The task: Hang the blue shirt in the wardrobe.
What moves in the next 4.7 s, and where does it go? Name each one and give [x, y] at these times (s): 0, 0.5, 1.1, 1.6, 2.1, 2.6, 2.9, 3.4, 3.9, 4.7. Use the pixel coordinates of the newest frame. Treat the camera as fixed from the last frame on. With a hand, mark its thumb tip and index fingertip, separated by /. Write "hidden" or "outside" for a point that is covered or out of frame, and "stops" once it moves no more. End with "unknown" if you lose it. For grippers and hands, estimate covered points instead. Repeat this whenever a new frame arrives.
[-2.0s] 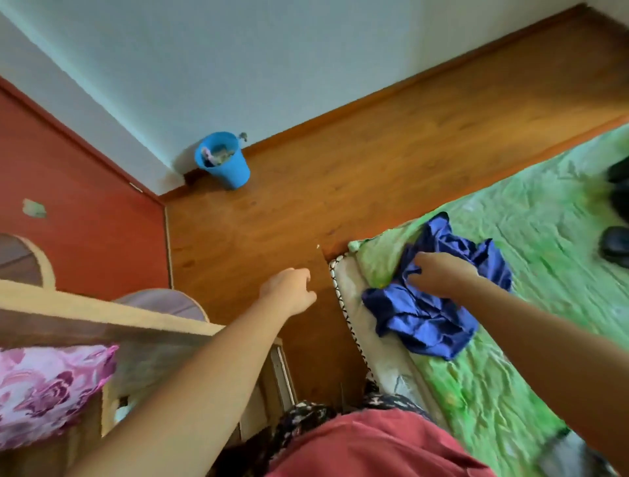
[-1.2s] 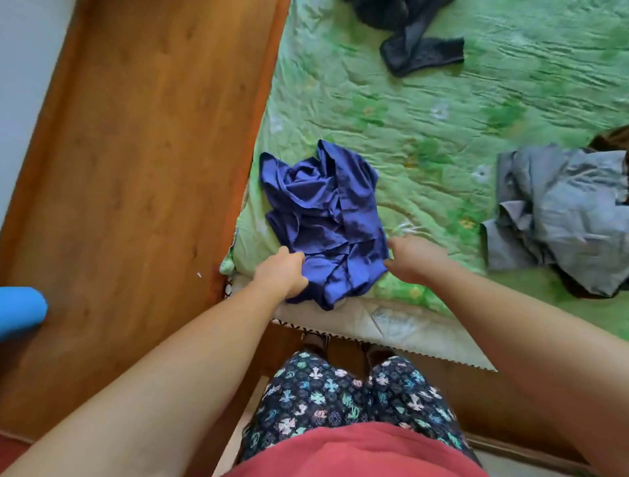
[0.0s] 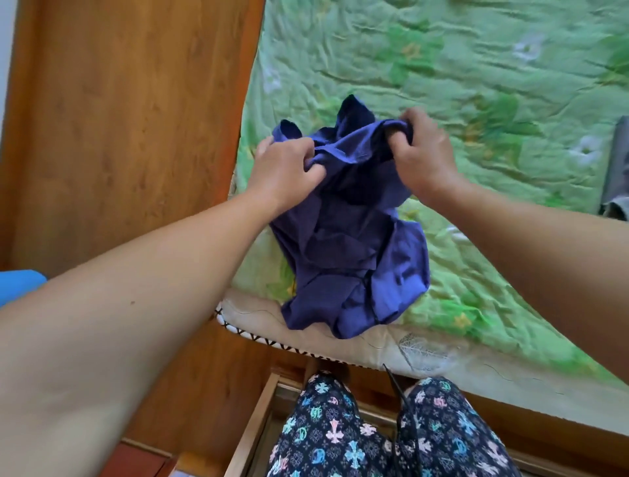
blue button-up shirt: [349, 226] [357, 194] outside outside [579, 11] [470, 107] [461, 119] [505, 123] hidden hidden
left hand: [315, 167]/[304, 168] [194, 82]/[216, 81] unknown
right hand: [394, 132]/[396, 133] [546, 51]/[555, 60] unknown

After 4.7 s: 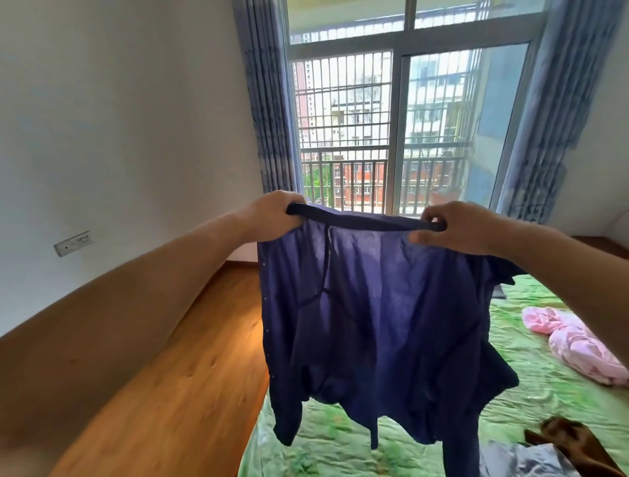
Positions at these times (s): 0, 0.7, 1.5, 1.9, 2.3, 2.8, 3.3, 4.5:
blue button-up shirt: [378, 325] [371, 338] [383, 356] [376, 371] [368, 368] [387, 384] [377, 422] [246, 450]
left hand: [302, 218]/[306, 222] [301, 229]/[309, 236] [303, 233]/[307, 257] [305, 280]/[308, 258] [294, 276]/[303, 282] [295, 274]/[316, 265] [294, 323]/[289, 309] outside
right hand: [406, 238]/[429, 239] [433, 244]/[430, 246] [441, 238]/[439, 261] [439, 303]/[424, 276] [442, 267]/[438, 276] [466, 279]/[452, 271] [423, 335]/[422, 317] [296, 344]/[291, 334]

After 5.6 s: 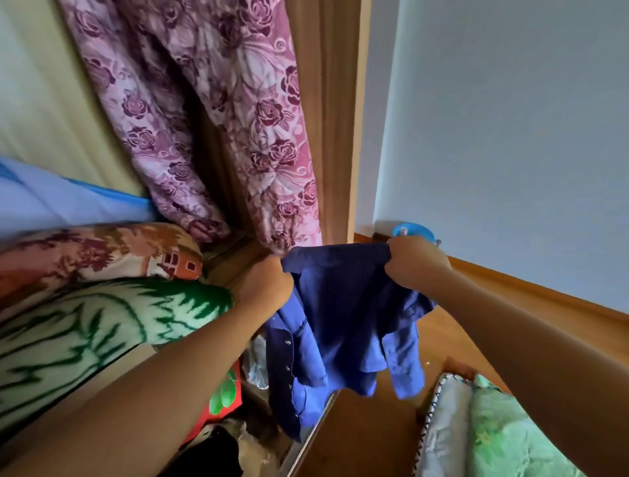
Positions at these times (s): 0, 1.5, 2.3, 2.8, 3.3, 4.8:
blue button-up shirt: [339, 325] outside [84, 269] [23, 99] stops
left hand: [282, 268]/[283, 265] outside outside outside unknown
right hand: [400, 259]/[393, 256] outside [37, 211]/[50, 209] outside outside [57, 140]/[78, 152]

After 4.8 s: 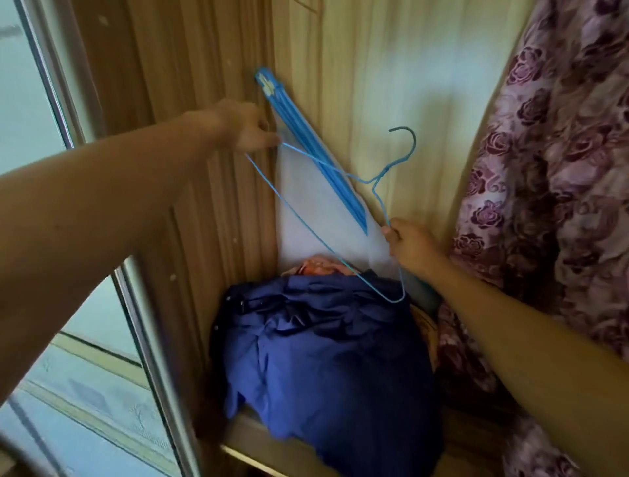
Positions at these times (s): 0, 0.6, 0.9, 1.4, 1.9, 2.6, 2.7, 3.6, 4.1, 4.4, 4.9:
blue button-up shirt: [329, 364] [329, 363] [330, 362] [339, 331] [357, 333] [352, 331] [353, 330] [354, 321] [357, 316] [364, 319] [363, 327]
blue wire hanger: [344, 211] [307, 241] [297, 251] [322, 237] [339, 251] [328, 243] [329, 238] [335, 237] [334, 228] [342, 234] [338, 227]
left hand: [278, 135]/[263, 142] [327, 215]/[315, 226] [315, 219]/[301, 233] [333, 199]/[330, 220] [346, 206]/[338, 203] [326, 204]/[324, 219] [324, 200]/[316, 218] [328, 198]/[325, 212] [329, 189]/[322, 205] [333, 198]/[344, 201] [327, 199]/[329, 208]
right hand: [385, 230]/[390, 243] [380, 286]/[383, 278] [384, 268]/[384, 272] [381, 201]/[368, 197] [359, 206]/[365, 198] [398, 223]/[407, 208] [418, 206]/[411, 208] [437, 195]/[423, 189] [370, 215]/[367, 223] [353, 233]/[344, 219] [360, 209]/[357, 188]

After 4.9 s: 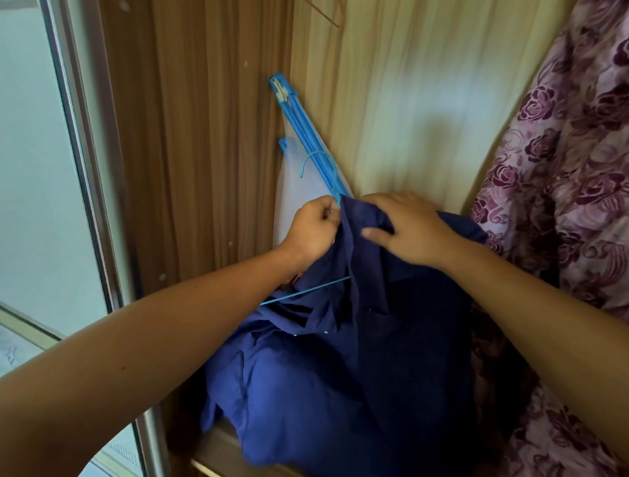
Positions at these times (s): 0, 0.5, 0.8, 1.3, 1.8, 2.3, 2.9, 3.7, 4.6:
blue button-up shirt: [359, 349] [374, 346] [377, 336] [378, 331] [409, 280] [448, 178] [552, 71] outside [593, 115]
blue wire hanger: [339, 241] [357, 226] [378, 216] [396, 236] [419, 153] [455, 27] outside outside outside
left hand: [333, 213]/[335, 223] [337, 311]/[339, 290] [339, 296]/[337, 286] [298, 206]/[297, 213] [370, 172]/[360, 171] [403, 48]/[390, 72] outside outside [470, 94]/[473, 92]
right hand: [367, 227]/[365, 204] [395, 211]/[387, 201] [412, 206]/[403, 196] [431, 220]/[427, 204] [446, 140]/[447, 141] [599, 64]/[608, 74] outside outside [567, 49]/[598, 50]

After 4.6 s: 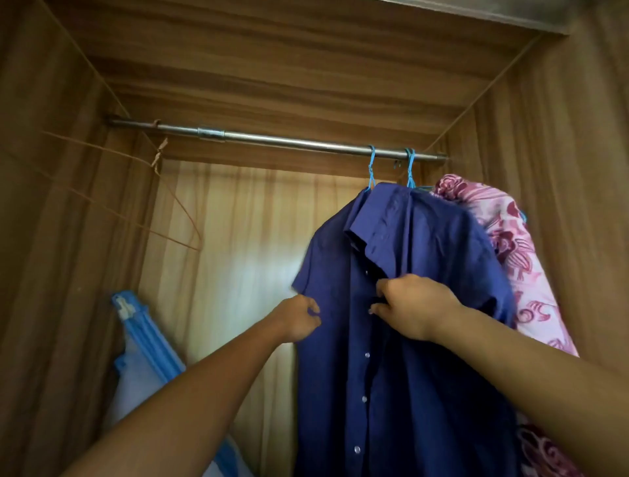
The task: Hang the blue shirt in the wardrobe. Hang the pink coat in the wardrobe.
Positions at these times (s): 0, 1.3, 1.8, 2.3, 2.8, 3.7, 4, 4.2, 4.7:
left hand: [316, 320]/[317, 315] outside unknown
right hand: [372, 305]/[388, 304] outside unknown

